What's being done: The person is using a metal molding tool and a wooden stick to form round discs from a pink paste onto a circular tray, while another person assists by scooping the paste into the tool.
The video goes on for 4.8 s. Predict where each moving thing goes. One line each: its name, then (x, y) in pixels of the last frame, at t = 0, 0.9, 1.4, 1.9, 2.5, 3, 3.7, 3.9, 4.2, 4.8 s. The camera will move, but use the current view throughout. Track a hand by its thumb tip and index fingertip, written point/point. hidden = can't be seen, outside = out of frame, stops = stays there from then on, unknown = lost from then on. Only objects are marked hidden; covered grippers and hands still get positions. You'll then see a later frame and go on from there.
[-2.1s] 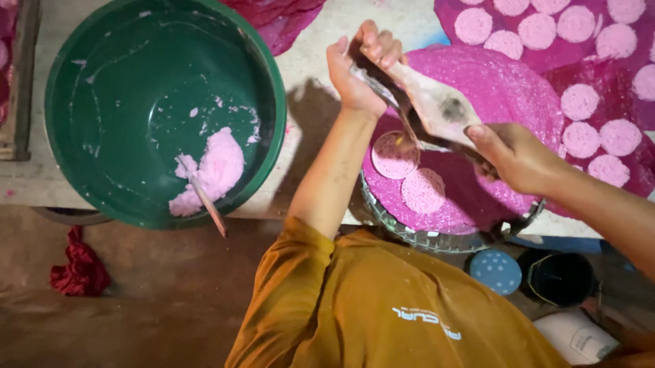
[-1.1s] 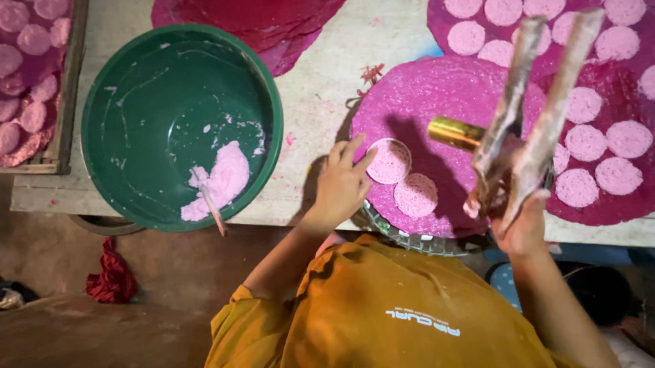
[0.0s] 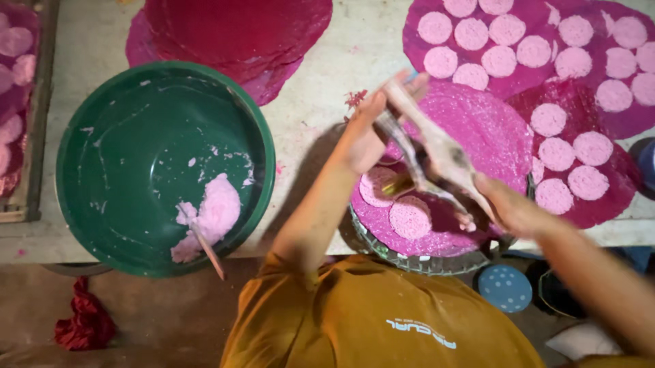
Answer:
press mold with brass tube and wooden handles: (418, 176) (399, 128) (406, 136) (422, 259) (345, 277) (305, 216) (271, 221) (261, 220) (225, 256) (212, 296)
wooden-handled plunger with white piston: (448, 158) (410, 108) (415, 116) (465, 238) (479, 351) (355, 194) (325, 173) (316, 172) (251, 180) (194, 221)
small white ring mold: (387, 148) (387, 148) (387, 148) (387, 148) (387, 148) (387, 148) (387, 148) (387, 148) (379, 142) (451, 112)
incomplete pink paste disc: hidden (382, 147) (382, 147) (382, 147) (382, 147) (382, 147) (382, 147) (382, 147) (382, 147) (369, 140)
left hand: (384, 98)/(397, 80) (332, 67)/(339, 83) (340, 72)/(346, 88) (508, 269)/(506, 279) (343, 289)/(354, 266) (324, 248)/(332, 238) (290, 247)/(294, 231) (284, 246)/(288, 235) (258, 266)/(254, 238) (243, 293)/(241, 277)
right hand: (475, 174)/(453, 200) (433, 117)/(450, 136) (439, 122)/(452, 143) (518, 266)/(509, 200) (532, 353)/(526, 317) (393, 211)/(388, 179) (354, 227)/(331, 243) (369, 212)/(334, 241) (368, 153)/(386, 93) (365, 152)/(371, 107)

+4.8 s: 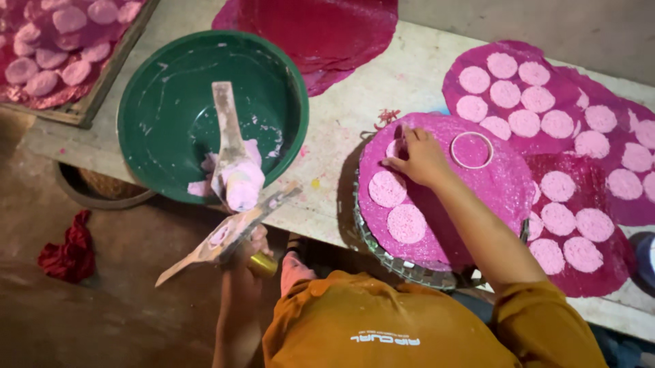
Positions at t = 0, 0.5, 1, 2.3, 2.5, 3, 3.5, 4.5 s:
press mold with brass tube and wooden handles: (227, 237) (159, 215) (182, 145) (174, 120) (162, 138) (179, 128) (187, 136) (202, 115)
wooden-handled plunger with white piston: (235, 169) (155, 152) (194, 76) (182, 60) (197, 90) (203, 83) (219, 89) (221, 38)
wooden stick spatula: (231, 192) (231, 192) (231, 192) (265, 167) (211, 112) (203, 98) (201, 112) (179, 99)
incomplete pink paste disc: (397, 151) (410, 157) (135, 132) hidden hidden hidden hidden hidden
left hand: (254, 243)/(255, 231) (191, 205)/(184, 190) (193, 136)/(174, 109) (187, 123)/(171, 83) (185, 143)/(176, 107) (187, 134)/(176, 96) (197, 148)/(187, 99) (214, 111)/(199, 89)
right hand: (389, 163)/(404, 128) (410, 149)/(411, 151) (189, 160)/(167, 129) (283, 180)/(289, 169) (234, 130)/(242, 122) (211, 131)/(215, 123) (212, 143)/(203, 127) (219, 115)/(226, 130)

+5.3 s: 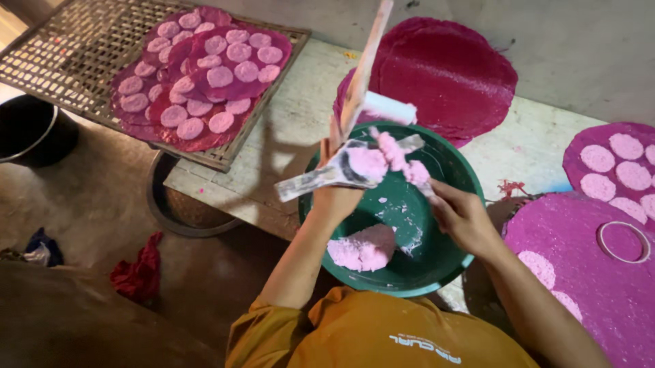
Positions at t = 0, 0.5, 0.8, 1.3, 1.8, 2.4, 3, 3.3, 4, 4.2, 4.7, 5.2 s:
press mold with brass tube and wooden handles: (358, 166) (372, 183) (363, 196) (366, 197) (341, 168) (313, 141) (381, 215) (384, 250) (464, 231) (548, 253) outside outside
wooden-handled plunger with white piston: (363, 97) (410, 139) (404, 164) (408, 163) (360, 109) (331, 100) (482, 193) (412, 268) (505, 270) (600, 313) outside outside
wooden stick spatula: (428, 189) (479, 179) (470, 199) (462, 204) (391, 211) (401, 222) (410, 194) stops
green plastic basin: (392, 209) (392, 209) (392, 209) (392, 209) (392, 209) (392, 209) (392, 209) (392, 209) (351, 213) (348, 203) (338, 175) (338, 175)
round woven tray with magenta liner: (588, 281) (588, 281) (588, 281) (588, 281) (588, 281) (588, 281) (588, 281) (588, 281) (588, 281) (588, 281) (588, 281) (553, 282)
left hand: (371, 169)/(361, 143) (383, 190)/(366, 146) (378, 205)/(369, 179) (383, 204)/(375, 169) (359, 166)/(340, 135) (335, 146)/(315, 131) (388, 249)/(404, 207) (393, 269)/(409, 252) (320, 150)/(314, 122) (302, 150)/(305, 129) (476, 239)/(480, 217) (480, 270)/(460, 247)
right hand: (430, 203)/(422, 186) (434, 192)/(429, 183) (413, 212)/(403, 200) (394, 213)/(385, 202) (402, 233)/(386, 201) (409, 242)/(399, 219) (497, 191)/(500, 134) (409, 279)/(407, 245) (457, 336)/(444, 285) (536, 346)/(529, 280) outside outside

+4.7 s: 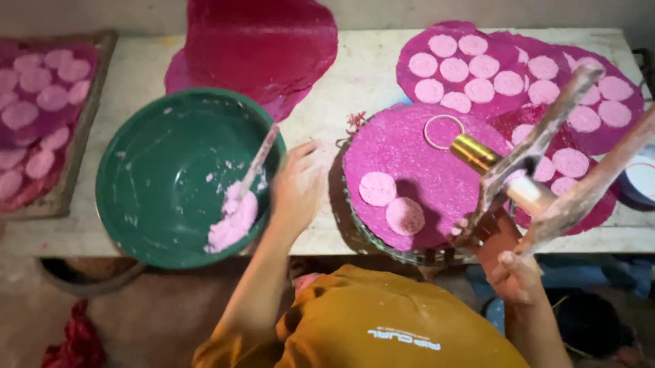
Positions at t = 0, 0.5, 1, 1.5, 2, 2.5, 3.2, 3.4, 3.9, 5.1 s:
press mold with brass tube and wooden handles: (507, 176) (541, 183) (521, 176) (468, 169) (394, 206) (373, 200) (365, 199) (383, 190) (377, 180) (395, 174)
wooden-handled plunger with white piston: (561, 210) (602, 210) (581, 199) (521, 182) (419, 173) (387, 177) (379, 176) (397, 169) (393, 161) (412, 150)
small white ring mold: (444, 132) (444, 132) (373, 153) (373, 206) (366, 175) stops
round woven tray with magenta liner: (428, 182) (416, 185) (408, 173) stops
left hand: (315, 182)/(311, 161) (356, 203)/(336, 191) (369, 175)/(370, 166) (377, 229)/(378, 203) (327, 152)/(336, 144) (296, 158)/(309, 156) (294, 146)/(309, 150) (313, 145)/(325, 147) (308, 133)/(331, 129) (341, 136)/(358, 120)
right hand: (500, 258)/(489, 202) (553, 258)/(519, 211) (541, 252)/(505, 205) (495, 234)/(461, 211) (456, 188)/(448, 218) (416, 186)/(434, 217) (406, 189)/(419, 214) (418, 180)/(433, 207) (420, 175)/(423, 185) (447, 168)/(445, 204)

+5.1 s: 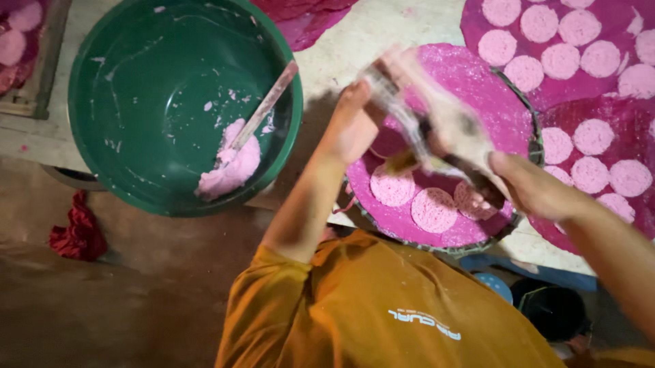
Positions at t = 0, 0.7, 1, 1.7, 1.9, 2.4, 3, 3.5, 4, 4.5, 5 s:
press mold with brass tube and wooden handles: (425, 148) (411, 132) (397, 114) (404, 118) (404, 107) (432, 92) (550, 148) (601, 163) (393, 300) (169, 285) (61, 197)
wooden-handled plunger with white piston: (455, 123) (422, 106) (406, 93) (413, 94) (414, 86) (457, 84) (580, 142) (636, 157) (431, 322) (237, 353) (89, 100)
small white ring mold: (387, 141) (387, 141) (387, 141) (387, 141) (387, 141) (387, 141) (390, 145) (441, 103) (408, 108) stops
round woven tray with magenta liner: (443, 148) (443, 148) (443, 148) (443, 148) (443, 148) (445, 166) stops
left hand: (367, 88)/(394, 66) (338, 59)/(346, 76) (322, 39)/(330, 58) (333, 36)/(340, 55) (336, 25)/(344, 44) (366, 132)/(354, 104) (407, 164)/(376, 113) (472, 141)/(467, 61) (396, 333)/(413, 309) (178, 273)/(192, 269) (93, 201)/(114, 176)
right hand: (493, 153)/(473, 192) (447, 122)/(464, 142) (431, 112)/(447, 108) (436, 106)/(442, 116) (444, 102)/(455, 116) (477, 109)/(467, 134) (581, 197)/(527, 183) (622, 202)/(564, 204) (447, 339)/(438, 268) (268, 359)/(257, 315) (171, 122)/(130, 99)

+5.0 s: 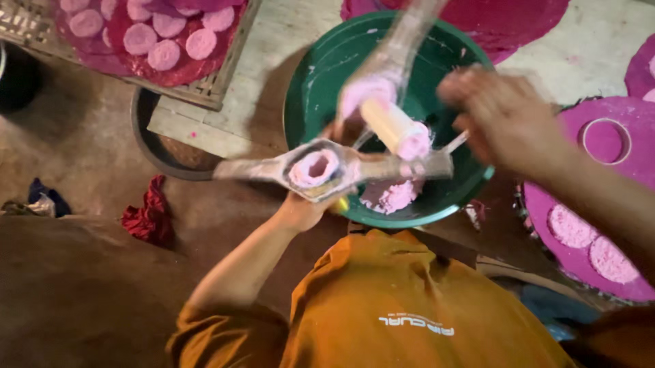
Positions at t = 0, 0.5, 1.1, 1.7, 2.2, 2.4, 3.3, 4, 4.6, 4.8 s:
press mold with brass tube and wooden handles: (317, 170) (340, 171) (346, 174) (333, 144) (365, 170) (346, 154) (370, 155) (337, 134) (360, 134) (341, 117)
wooden-handled plunger with white piston: (381, 94) (364, 98) (372, 105) (359, 72) (417, 122) (386, 99) (421, 110) (372, 68) (403, 72) (366, 35)
wooden stick spatula: (455, 142) (502, 136) (474, 159) (491, 186) (491, 178) (506, 172) (510, 164) (514, 156) (511, 163) (438, 133)
left hand: (353, 177)/(359, 160) (328, 137)/(346, 121) (334, 141)/(342, 120) (358, 143)/(333, 109) (383, 183)/(387, 140) (372, 168)/(365, 123) (389, 156)/(392, 147) (363, 126)/(358, 100) (378, 142)/(360, 90) (368, 118)/(336, 81)
right hand: (459, 122)/(446, 97) (475, 139)/(478, 144) (441, 168)/(439, 168) (476, 194)/(459, 187) (421, 197)/(401, 176) (491, 187)/(473, 166) (429, 177)/(406, 160) (493, 165)/(459, 127) (453, 166)/(433, 142) (445, 159)/(425, 109)

